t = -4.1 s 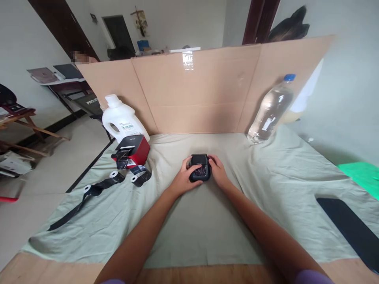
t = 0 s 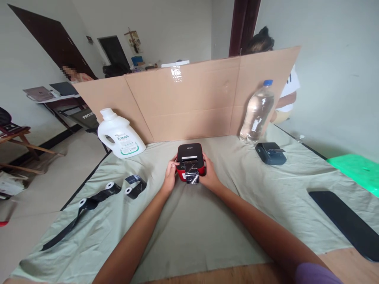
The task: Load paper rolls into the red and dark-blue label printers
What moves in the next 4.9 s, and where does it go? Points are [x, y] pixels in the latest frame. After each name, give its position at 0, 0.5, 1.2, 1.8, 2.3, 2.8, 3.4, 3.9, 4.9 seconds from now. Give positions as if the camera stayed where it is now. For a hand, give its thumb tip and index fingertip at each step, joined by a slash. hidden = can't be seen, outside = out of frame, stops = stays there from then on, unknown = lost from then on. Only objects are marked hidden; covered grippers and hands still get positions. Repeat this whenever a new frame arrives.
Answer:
red label printer: [191, 161] [190, 165] [189, 166] [186, 159] [189, 159] [183, 161] [183, 163] [184, 162] [191, 162]
black paper roll with white core: [133, 189] [133, 189] [133, 189] [133, 189] [133, 189] [133, 189] [133, 189] [131, 188] [191, 156]
black paper roll with white core: hidden [190, 158] [189, 156] [127, 142] [109, 154] [64, 183] [73, 228] stops
left hand: [174, 164]/[179, 166] [177, 168]/[180, 166] [177, 169]/[177, 159] [178, 168]/[177, 160] [180, 167]/[178, 157] [176, 169]/[175, 156] [176, 169]/[174, 158] [177, 169]/[175, 158] [181, 173]/[188, 166]
right hand: [194, 174]/[202, 153] [205, 168]/[201, 153] [186, 160]/[188, 157] [125, 142]/[126, 136] [102, 150]/[110, 150] [45, 194]/[63, 184] [74, 198]/[82, 192] [127, 197]/[127, 190] [193, 153]/[189, 153]

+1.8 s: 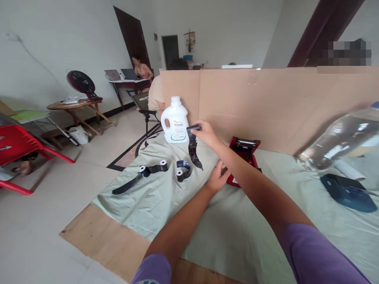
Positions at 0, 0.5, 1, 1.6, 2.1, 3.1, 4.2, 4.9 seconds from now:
red label printer: [243, 164] [241, 164] [238, 164] [238, 166] [240, 166] [254, 169] [251, 167] [251, 168]
black paper roll with white core: [182, 173] [182, 173] [182, 173] [182, 173] [181, 172] [242, 162] [246, 175] hidden
black paper roll with white core: [193, 130] [171, 136] [145, 149] [138, 188] stops
left hand: [232, 170]/[230, 161] [230, 169]/[231, 158] [232, 170]/[232, 157] [231, 170]/[231, 158] [231, 170]/[231, 159] [234, 176]/[243, 171] [234, 176]/[243, 168] [233, 176]/[234, 160]
right hand: [191, 130]/[192, 125] [168, 131]/[171, 133] [134, 154]/[142, 150] [145, 164]/[148, 161] [178, 178]/[177, 172] [246, 160]/[240, 158] [256, 165]/[257, 152] [257, 166]/[253, 155]

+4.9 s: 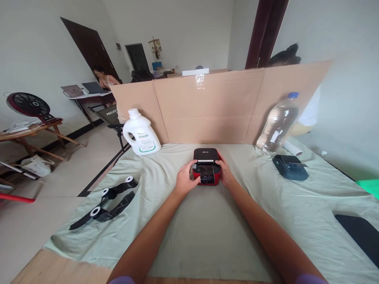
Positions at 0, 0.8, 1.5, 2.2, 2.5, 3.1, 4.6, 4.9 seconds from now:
dark-blue label printer: [290, 167] [290, 167] [290, 167] [290, 167] [290, 167] [285, 164] [211, 171] [210, 173]
red label printer: [207, 166] [206, 165] [207, 166] [147, 154] [145, 157] stops
left hand: [198, 175]/[196, 160] [198, 175]/[196, 161] [202, 179]/[196, 160] [140, 165]/[143, 149] [140, 167]/[142, 155] [201, 206]/[207, 193] [198, 190]/[201, 188] [203, 170]/[205, 171]
right hand: [216, 161]/[213, 151] [217, 161]/[216, 153] [213, 174]/[213, 160] [145, 164]/[151, 146] unknown

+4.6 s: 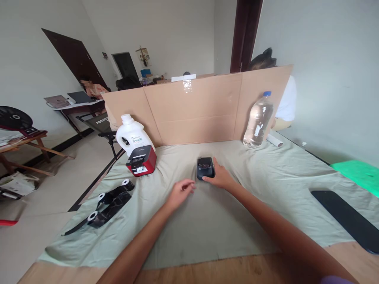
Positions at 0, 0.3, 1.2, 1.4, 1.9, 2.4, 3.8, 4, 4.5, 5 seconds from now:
black paper roll with white core: [94, 219] [94, 219] [94, 219] [94, 219] [94, 219] [94, 219] [94, 219] [94, 219] [95, 217] [194, 170]
left hand: [193, 184]/[196, 183] [197, 167]/[198, 167] [193, 170]/[194, 170] [193, 170]/[194, 170] [194, 169]/[195, 164] [195, 155]/[193, 160] [113, 221]/[108, 218] [84, 223]/[79, 221] [97, 211]/[94, 214] [195, 175]/[193, 172]
right hand: [203, 177]/[213, 157] [205, 180]/[211, 161] [201, 184]/[207, 162] [201, 183]/[207, 163] [201, 184]/[207, 163] [202, 183]/[207, 163] [202, 181]/[207, 163] [202, 181]/[207, 163] [202, 181]/[207, 163] [191, 160]/[185, 160]

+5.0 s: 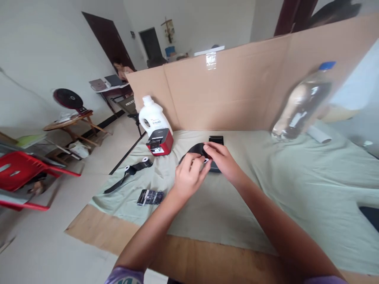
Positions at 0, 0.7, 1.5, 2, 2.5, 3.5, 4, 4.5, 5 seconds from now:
dark-blue label printer: [216, 162] [216, 162] [216, 162] [215, 161] [215, 161] [216, 159] [215, 160] [214, 161] [285, 150]
black paper roll with white core: [204, 159] [217, 146] [213, 149] [214, 154] [215, 158] [215, 160] hidden hidden hidden
left hand: [206, 163]/[205, 160] [214, 149]/[212, 145] [215, 157]/[206, 147] [215, 166]/[207, 156] [214, 166]/[208, 156] [214, 168]/[213, 157] [212, 163]/[208, 154] [213, 159]/[209, 153] [296, 162]/[282, 141]
right hand: [203, 148]/[198, 147] [218, 149]/[214, 143] [217, 148]/[215, 144] [218, 151]/[214, 148] [218, 150]/[223, 142] [219, 146]/[218, 142] [218, 154]/[217, 142] [218, 150]/[220, 146] [306, 135]/[292, 139]

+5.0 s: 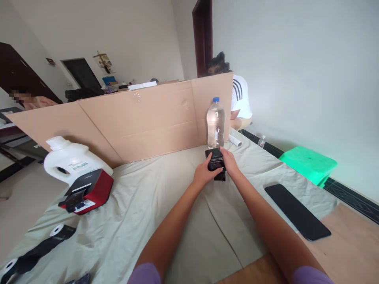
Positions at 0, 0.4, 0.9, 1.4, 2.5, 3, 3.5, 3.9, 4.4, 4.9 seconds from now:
dark-blue label printer: [214, 159] [228, 158] stops
red label printer: [89, 192] [89, 192] [89, 192] [89, 192] [89, 192] [89, 192] [102, 188] [158, 179] [160, 184] [160, 184]
black paper roll with white core: [80, 280] [80, 280] [80, 280] [80, 280] [36, 271] [33, 269] stops
left hand: [221, 169]/[210, 153] [236, 167]/[227, 154] [241, 173]/[235, 161] [127, 196]/[129, 191] [39, 265]/[47, 248] [49, 213]/[50, 208] unknown
right hand: [220, 146]/[215, 150] [236, 146]/[230, 149] [237, 146]/[233, 149] [193, 162]/[192, 161] [142, 218]/[139, 218] [121, 209]/[118, 204] [99, 203]/[109, 175] [158, 195]/[166, 170] [163, 201]/[169, 175] [163, 199]/[167, 175]

